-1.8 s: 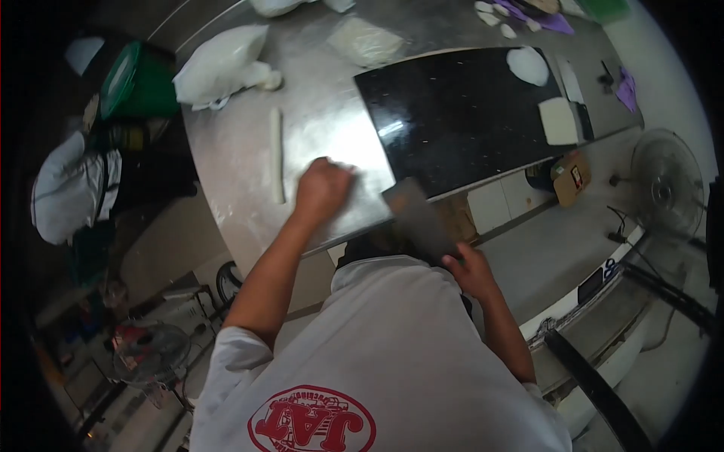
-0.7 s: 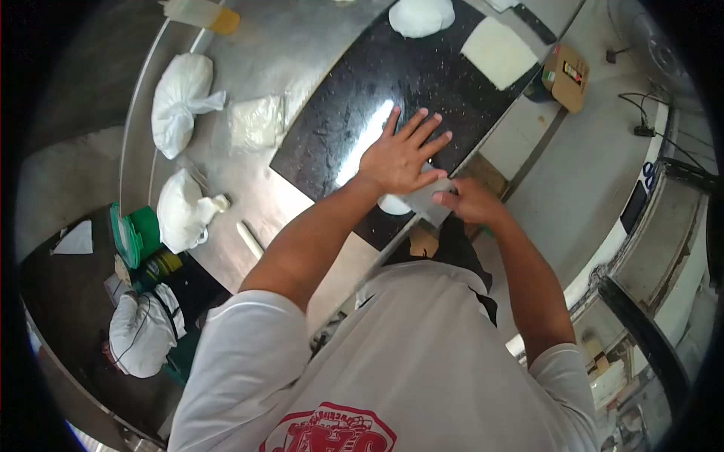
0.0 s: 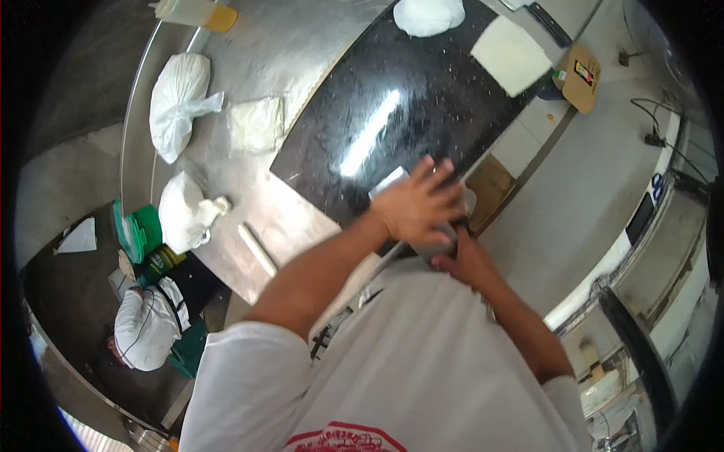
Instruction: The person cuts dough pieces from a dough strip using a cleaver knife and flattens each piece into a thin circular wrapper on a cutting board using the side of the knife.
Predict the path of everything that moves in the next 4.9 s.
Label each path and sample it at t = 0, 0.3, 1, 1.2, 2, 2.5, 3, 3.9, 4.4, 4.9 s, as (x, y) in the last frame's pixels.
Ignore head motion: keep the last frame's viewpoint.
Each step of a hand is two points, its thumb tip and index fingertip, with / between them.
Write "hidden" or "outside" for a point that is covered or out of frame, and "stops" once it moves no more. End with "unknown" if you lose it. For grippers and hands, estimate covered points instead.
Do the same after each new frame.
green-handled cleaver: (430, 240) (434, 179) (438, 231) (449, 188) (434, 228) (460, 147) (393, 226) (560, 86) (393, 216) (292, 295)
small white dough piece: (399, 204) (399, 204) (399, 204) (399, 204) (399, 204) (399, 204) (383, 230) (404, 21) hidden hidden
left hand: (445, 241)/(461, 205) (450, 168)/(461, 126) (461, 243)/(477, 205) (465, 181)/(471, 137) (453, 229)/(467, 190) (411, 135)/(400, 103) (380, 217)/(371, 191) (413, 109)/(394, 90) (298, 286)/(283, 292) (291, 294)/(285, 294)
right hand: (435, 252)/(455, 226) (440, 205)/(464, 172) (446, 252)/(462, 224) (458, 205)/(475, 174) (441, 249)/(452, 223) (458, 196)/(479, 182) (406, 260)/(416, 241) (567, 162)/(567, 157) (486, 162)/(485, 167) (329, 303)/(329, 297)

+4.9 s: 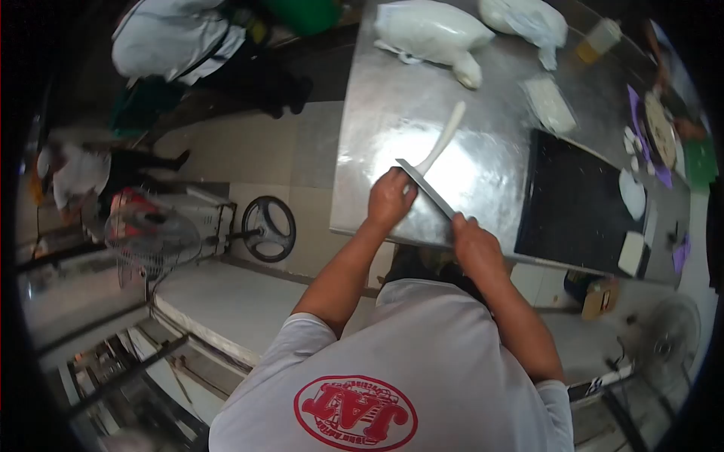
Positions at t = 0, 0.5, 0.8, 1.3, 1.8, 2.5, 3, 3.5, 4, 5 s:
green-handled cleaver: (428, 190) (504, 272) (593, 313) (604, 265) (560, 260) (537, 278) (539, 281) (544, 281) (551, 276) (558, 242)
long white dough strip: (442, 140) (455, 125) stops
small white dough piece: (406, 186) (448, 181) (474, 192) (513, 210) (544, 226) stops
left hand: (412, 186)/(410, 179) (480, 191)/(465, 192) (558, 259)/(573, 236) (578, 262)/(590, 239) (583, 263)/(601, 253) (554, 285)/(571, 282) (554, 289)/(569, 289) (560, 293)/(575, 290) (563, 289)/(578, 281) (581, 218)/(594, 205)
right hand: (459, 235)/(462, 231) (506, 309)/(507, 308) (580, 345)/(572, 343) (595, 281)/(588, 283) (566, 269)/(559, 271) (536, 286)/(543, 287) (537, 290)/(542, 293) (541, 294)/(545, 296) (549, 290)/(551, 289) (535, 262)/(544, 269)

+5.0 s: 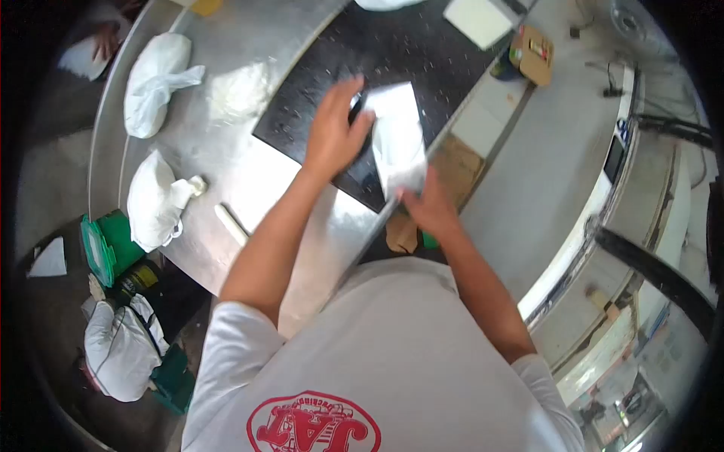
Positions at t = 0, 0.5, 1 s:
green-handled cleaver: (398, 141) (389, 168) (482, 119)
small white dough piece: (380, 145) (395, 163) (426, 46)
left hand: (369, 111)/(360, 82) (380, 164)/(369, 141) (415, 9)/outside
right hand: (403, 192)/(424, 173) (412, 198)/(416, 177) (510, 160)/(506, 143)

